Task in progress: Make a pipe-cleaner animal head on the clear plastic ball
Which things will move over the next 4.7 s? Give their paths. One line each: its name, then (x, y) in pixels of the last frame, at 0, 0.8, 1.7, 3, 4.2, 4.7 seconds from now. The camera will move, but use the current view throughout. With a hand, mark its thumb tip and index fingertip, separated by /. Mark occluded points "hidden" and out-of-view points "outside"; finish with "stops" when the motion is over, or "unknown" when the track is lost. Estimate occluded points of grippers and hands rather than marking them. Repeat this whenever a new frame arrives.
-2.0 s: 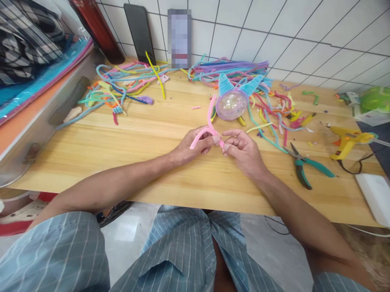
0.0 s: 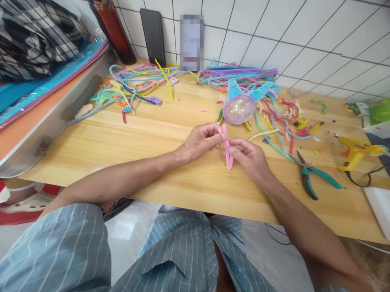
pink pipe cleaner: (227, 146) (232, 158) (233, 158) (224, 169) (228, 162) (227, 163)
left hand: (235, 135)/(220, 139) (235, 144)/(224, 143) (229, 140)/(227, 139) (228, 146)/(229, 147) (241, 160)/(223, 166) (235, 159)/(221, 168)
right hand: (226, 149)/(224, 147) (223, 148)/(224, 152) (226, 146)/(224, 150) (222, 151)/(225, 160) (234, 141)/(228, 150) (229, 145)/(228, 153)

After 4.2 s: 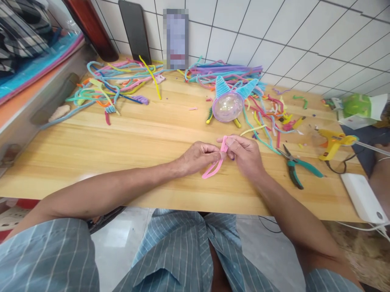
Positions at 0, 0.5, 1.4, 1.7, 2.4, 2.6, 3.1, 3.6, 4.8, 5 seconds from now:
pink pipe cleaner: (219, 160) (219, 161) (234, 141) (233, 136) (240, 142) (238, 137) (237, 146) (237, 149) (232, 148) (234, 137)
left hand: (232, 157)/(214, 164) (227, 156)/(213, 166) (228, 149)/(215, 151) (225, 142)/(210, 143) (230, 157)/(217, 154) (225, 144)/(218, 148) (228, 153)/(230, 159) (233, 163)/(227, 168) (223, 162)/(208, 165) (221, 150)/(209, 153)
right hand: (224, 138)/(219, 147) (219, 143)/(219, 150) (254, 119)/(246, 129) (256, 118)/(251, 126) (263, 115)/(258, 125) (263, 117)/(258, 126) (255, 117)/(251, 128) (254, 122)/(245, 131) (246, 124)/(242, 135) (255, 120)/(250, 128)

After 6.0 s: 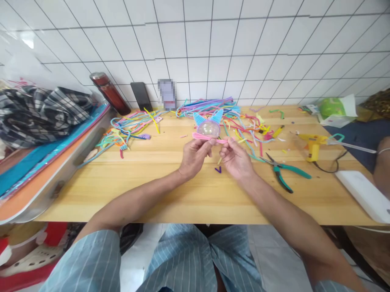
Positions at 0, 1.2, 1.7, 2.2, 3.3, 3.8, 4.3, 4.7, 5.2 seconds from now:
pink pipe cleaner: (210, 140) (206, 142) (207, 142) (209, 143) (208, 130) (202, 127) stops
left hand: (218, 140)/(216, 144) (210, 139)/(206, 144) (212, 141)/(208, 146) (217, 145)/(209, 151) (219, 151)/(208, 152) (216, 144)/(208, 148) (216, 145)/(209, 149) (215, 147)/(209, 149) (218, 137)/(209, 143)
right hand: (225, 136)/(225, 139) (213, 155)/(210, 163) (207, 163)/(212, 165) (205, 163)/(210, 168) (206, 155)/(211, 160) (212, 150)/(210, 152) (209, 152)/(212, 152) (210, 151)/(212, 154) (212, 149)/(216, 156)

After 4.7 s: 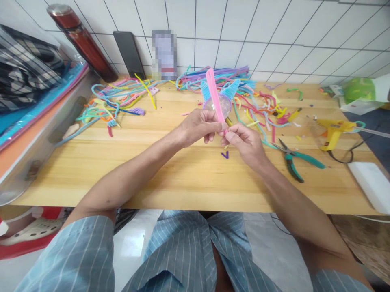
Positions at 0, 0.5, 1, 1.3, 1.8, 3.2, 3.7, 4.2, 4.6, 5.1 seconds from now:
pink pipe cleaner: (216, 102) (219, 99) (216, 107) (213, 112) (225, 113) (204, 139) (205, 140) (209, 144) (215, 152) (221, 157)
green-handled pliers: (291, 156) (291, 156) (291, 156) (291, 156) (291, 156) (293, 158) (330, 163) (217, 174) (214, 173) (215, 170)
left hand: (228, 128)/(220, 131) (240, 114)/(222, 123) (225, 88)/(209, 106) (218, 89)/(211, 105) (234, 107)/(220, 126) (201, 146)/(199, 143) (202, 145)/(201, 143) (204, 148)/(206, 154) (211, 157)/(213, 159) (213, 166)/(219, 163)
right hand: (223, 133)/(223, 137) (227, 131)/(227, 139) (218, 138)/(220, 146) (212, 141)/(216, 149) (234, 128)/(229, 127) (286, 163)/(298, 154) (324, 167)/(314, 163) (222, 194)/(214, 182) (218, 190)/(211, 181) (221, 182)/(215, 182)

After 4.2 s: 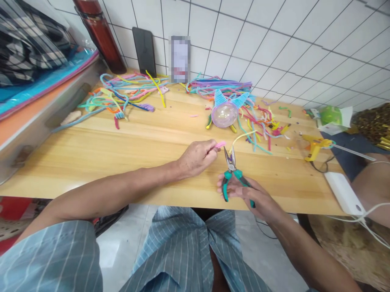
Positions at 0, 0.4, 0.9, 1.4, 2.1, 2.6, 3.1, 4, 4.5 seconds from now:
pink pipe cleaner: (220, 146) (224, 154) (228, 159) (229, 165) (231, 169) (231, 169) (233, 170) (234, 173) (232, 174)
green-handled pliers: (233, 172) (229, 171) (231, 168) (236, 173) (233, 181) (233, 180) (235, 181) (236, 186) (235, 187)
left hand: (215, 148)/(216, 155) (221, 158)/(220, 160) (221, 166)/(225, 165) (218, 166)/(229, 163) (229, 170)/(228, 178) (234, 171)/(228, 181) (238, 172)/(228, 182) (240, 175)/(222, 186) (238, 175)/(220, 185)
right hand: (233, 191)/(223, 181) (229, 188)/(220, 180) (231, 181)/(225, 181) (238, 181)/(240, 186) (234, 199)/(222, 187) (230, 197)/(223, 186) (240, 200)/(227, 181) (247, 217)/(222, 189) (244, 218)/(221, 194)

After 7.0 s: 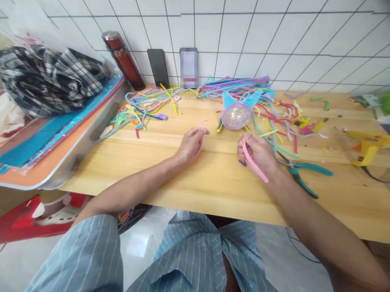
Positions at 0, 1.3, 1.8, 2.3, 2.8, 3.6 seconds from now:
pink pipe cleaner: (200, 147) (228, 159) (226, 155) (228, 157) (224, 155) (232, 153)
pink pipe cleaner offcut: (252, 163) (207, 107) stops
left hand: (208, 132)/(207, 136) (234, 157)/(224, 153) (231, 150)/(222, 154) (231, 155)/(224, 158) (225, 154)/(220, 157) (227, 155)/(218, 163)
right hand: (239, 134)/(240, 140) (222, 153)/(230, 159) (224, 155)/(229, 159) (230, 158)/(233, 161) (229, 157)/(228, 158) (239, 148)/(237, 150)

